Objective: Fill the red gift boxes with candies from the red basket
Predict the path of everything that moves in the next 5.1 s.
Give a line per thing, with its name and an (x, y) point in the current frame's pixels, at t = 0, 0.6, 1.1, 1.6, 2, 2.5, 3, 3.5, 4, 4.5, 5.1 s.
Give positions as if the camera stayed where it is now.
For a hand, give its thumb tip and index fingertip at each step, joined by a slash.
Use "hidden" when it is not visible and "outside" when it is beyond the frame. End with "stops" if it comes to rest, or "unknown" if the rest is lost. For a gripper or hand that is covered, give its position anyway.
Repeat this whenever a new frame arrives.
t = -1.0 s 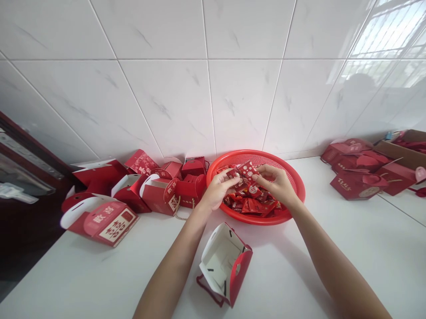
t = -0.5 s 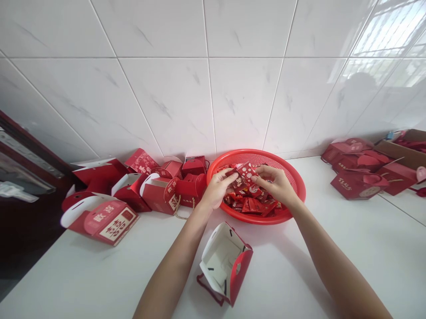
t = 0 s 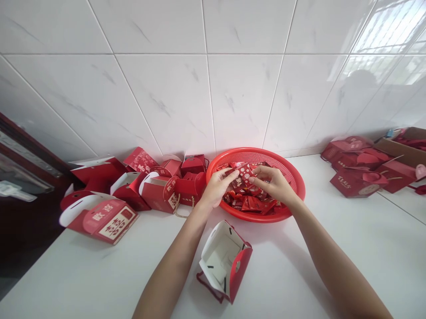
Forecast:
bunch of red floral candy packets: (241, 173) (241, 172) (241, 172) (235, 173) (236, 172) (233, 173) (228, 169) stops
red candy packet with round white emblem: hidden (249, 185) (250, 183) (246, 174) (247, 176) (242, 172) (234, 166) stops
red and gold snack packet: hidden hidden hidden hidden hidden hidden hidden hidden (250, 196) (250, 189) (265, 196)
left hand: (244, 170)/(243, 172) (238, 167)/(235, 169) (238, 167)/(236, 169) (239, 167)/(237, 171) (242, 168)/(242, 169) (240, 167)/(239, 168) (233, 164)/(232, 165) stops
right hand: (247, 178)/(251, 180) (253, 188)/(256, 187) (255, 183)/(258, 187) (255, 172)/(258, 176) (252, 173)/(258, 179) (255, 165)/(255, 172) (256, 212)/(245, 198) (249, 210)/(243, 200) (252, 198)/(243, 195) (259, 179)/(255, 176) (274, 169)/(275, 162)

